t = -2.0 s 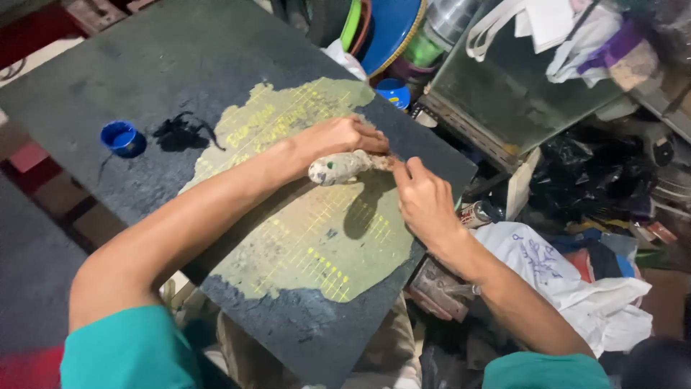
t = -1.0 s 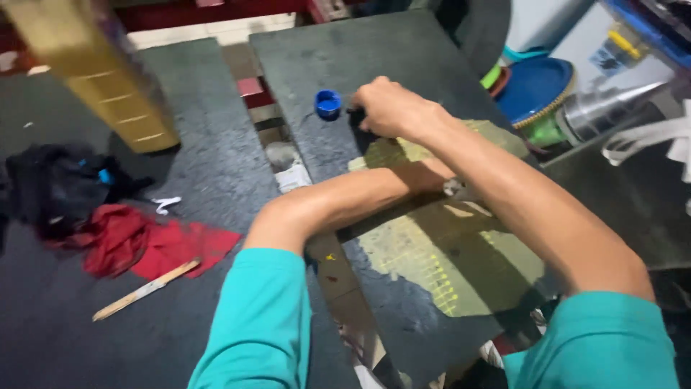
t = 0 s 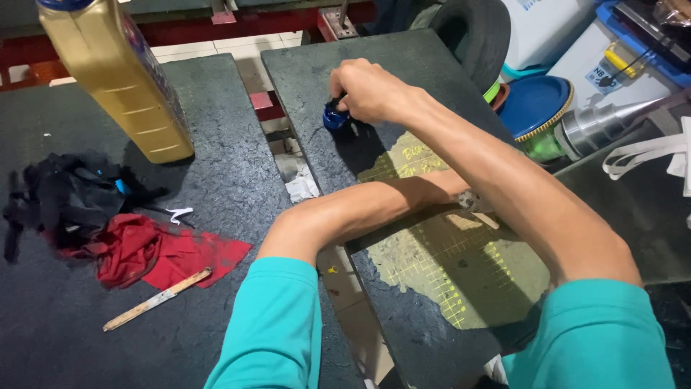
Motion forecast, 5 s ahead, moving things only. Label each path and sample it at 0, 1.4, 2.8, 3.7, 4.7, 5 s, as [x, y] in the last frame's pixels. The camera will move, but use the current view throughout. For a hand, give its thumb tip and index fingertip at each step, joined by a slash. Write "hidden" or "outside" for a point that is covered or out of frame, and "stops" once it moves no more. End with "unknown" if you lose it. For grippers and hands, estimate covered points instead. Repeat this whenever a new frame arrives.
small black rag: [338, 107] [518, 177] [549, 291] [557, 298] [546, 296] [549, 299]
left hand: [444, 164]/[455, 161] [491, 194]/[509, 197] [487, 196]/[503, 195] [497, 190]/[508, 194] [476, 182]/[508, 193] [480, 184]/[510, 193]
right hand: [345, 106]/[342, 99] [522, 182]/[519, 172] [577, 315]/[549, 298] [563, 320]/[556, 299] [581, 312]/[551, 290] [587, 320]/[554, 293]

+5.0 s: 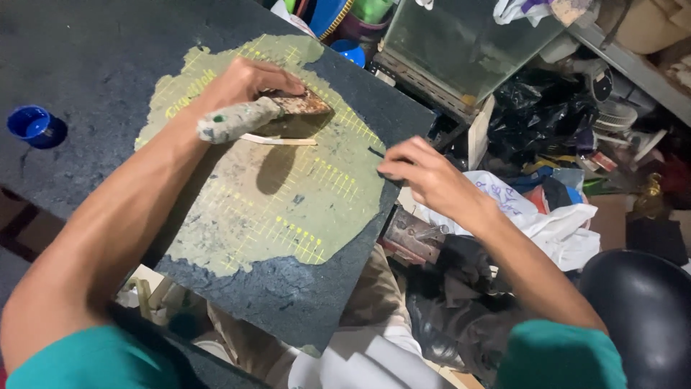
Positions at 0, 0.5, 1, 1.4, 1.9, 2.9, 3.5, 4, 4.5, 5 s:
small black rag: [389, 173] [408, 168] [390, 159] [393, 164] [399, 196] [385, 198] [381, 175] [385, 155] [392, 154] [378, 180]
left hand: [267, 99]/[300, 91] [284, 87]/[300, 92] [284, 99]/[300, 91] [291, 104]/[298, 91] [294, 108]/[300, 93] [294, 103]/[300, 93] [292, 105]/[300, 92] [290, 103]/[300, 93] [288, 95]/[298, 93] [279, 121]/[297, 95]
right hand: [422, 173]/[382, 170] [433, 186]/[397, 182] [431, 170]/[382, 160] [426, 170]/[382, 166] [444, 196]/[401, 203] [406, 200]/[383, 205] [417, 171]/[384, 182] [394, 164]/[380, 155] [395, 155]/[388, 146] [382, 186]/[380, 184]

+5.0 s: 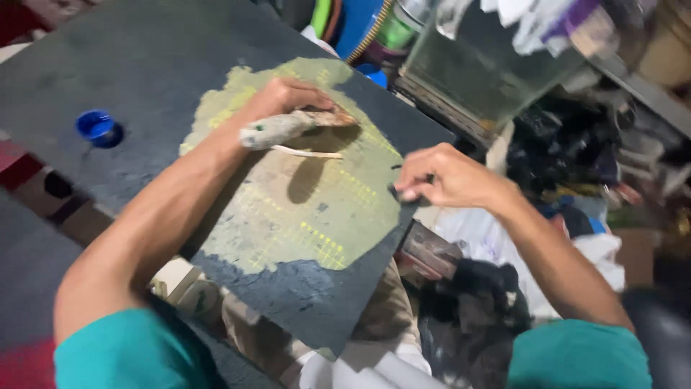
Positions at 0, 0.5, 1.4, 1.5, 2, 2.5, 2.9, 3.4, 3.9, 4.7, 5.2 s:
paint-stained putty knife with white handle: [298, 123] [308, 125] [379, 212] [392, 232] [395, 240] [403, 243] [399, 238] [406, 245] [404, 239] stops
small black rag: [398, 191] [195, 59] [193, 124] stops
left hand: [312, 131]/[329, 109] [327, 104]/[332, 106] [399, 187]/[413, 185] [405, 193]/[420, 194] [402, 211]/[410, 205] [403, 211]/[410, 207] [399, 206]/[404, 200] [405, 210]/[411, 206] [401, 207]/[406, 202] stops
right hand: [403, 197]/[401, 194] [174, 56]/[173, 39] [431, 202]/[424, 188] [437, 207]/[428, 196] [436, 226]/[425, 210] [440, 216]/[430, 208] [437, 214]/[426, 198] [441, 219]/[430, 208] [446, 204]/[431, 209] [444, 231]/[426, 201] [443, 212]/[422, 201]

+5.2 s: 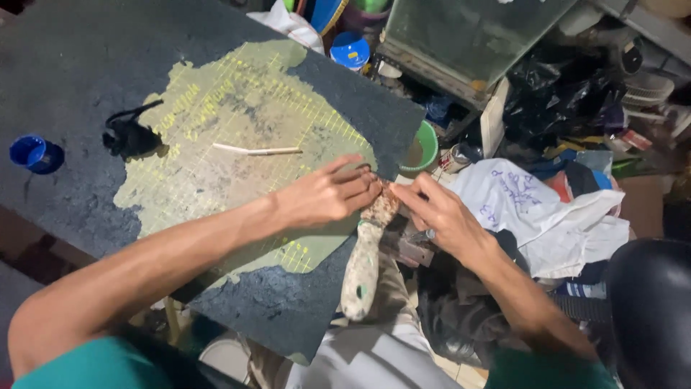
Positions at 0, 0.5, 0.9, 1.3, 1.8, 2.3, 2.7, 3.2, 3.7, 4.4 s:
paint-stained putty knife with white handle: [369, 233] [374, 237] [375, 235] [374, 234] [372, 226] [365, 223] [367, 222] [370, 215] [374, 216] [373, 209]
left hand: [368, 195]/[374, 192] [371, 194]/[374, 192] [367, 198]/[373, 195] [368, 199]/[373, 197] [367, 196]/[373, 190] [365, 186]/[374, 183] [364, 184]/[377, 181] [363, 183]/[377, 180] [364, 186]/[378, 182] [362, 177]/[378, 172]
right hand: [412, 200]/[391, 189] [416, 213]/[397, 195] [407, 214]/[401, 197] [408, 212]/[400, 193] [411, 211]/[399, 190] [416, 200]/[394, 189] [418, 195]/[395, 184] [407, 194]/[395, 186] [411, 203]/[396, 184] [415, 197]/[397, 177]

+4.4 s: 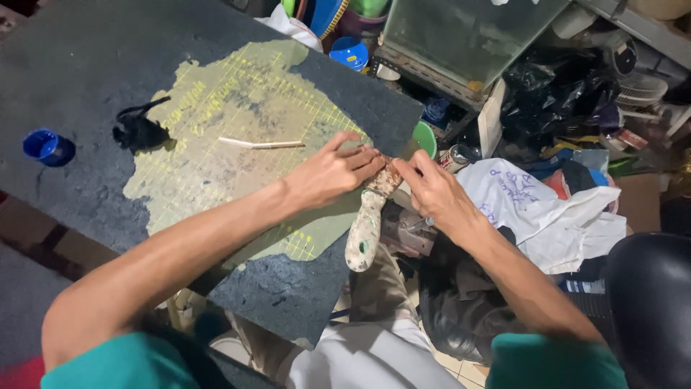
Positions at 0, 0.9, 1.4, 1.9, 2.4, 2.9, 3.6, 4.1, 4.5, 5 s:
paint-stained putty knife with white handle: [373, 202] [374, 207] [371, 202] [370, 210] [326, 172] [305, 242] [350, 265] [356, 277] [356, 288] [356, 280]
left hand: [361, 171]/[377, 166] [368, 177]/[379, 173] [366, 172]/[377, 167] [376, 177]/[378, 172] [338, 165]/[345, 158] [325, 212]/[336, 206] [361, 229]/[363, 218] [350, 238]/[364, 224] [347, 243]/[365, 228] [346, 235]/[366, 222]
right hand: [413, 190]/[395, 171] [414, 196]/[395, 182] [410, 181]/[395, 165] [410, 185]/[395, 173] [439, 188]/[422, 171] [371, 257]/[370, 234] [379, 242]/[373, 225] [396, 262]/[373, 228] [395, 268]/[373, 233] [392, 259]/[373, 226]

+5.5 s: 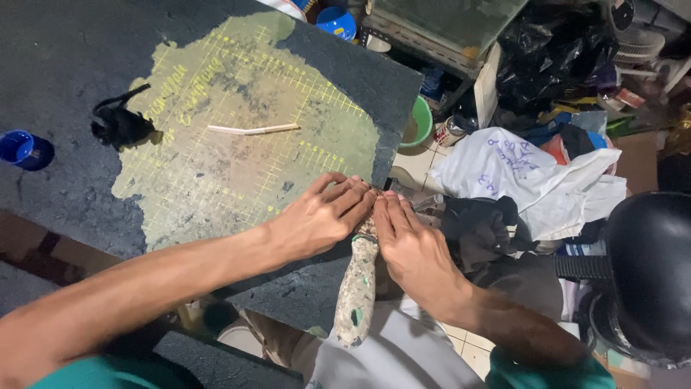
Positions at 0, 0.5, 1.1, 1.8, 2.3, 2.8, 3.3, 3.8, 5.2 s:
left hand: [358, 208]/[369, 200] [362, 206]/[372, 195] [368, 208]/[376, 197] [366, 215]/[374, 205] [365, 208]/[376, 199] [369, 212]/[375, 203] [372, 211]/[379, 200] [369, 210]/[374, 198] [363, 200]/[371, 191]

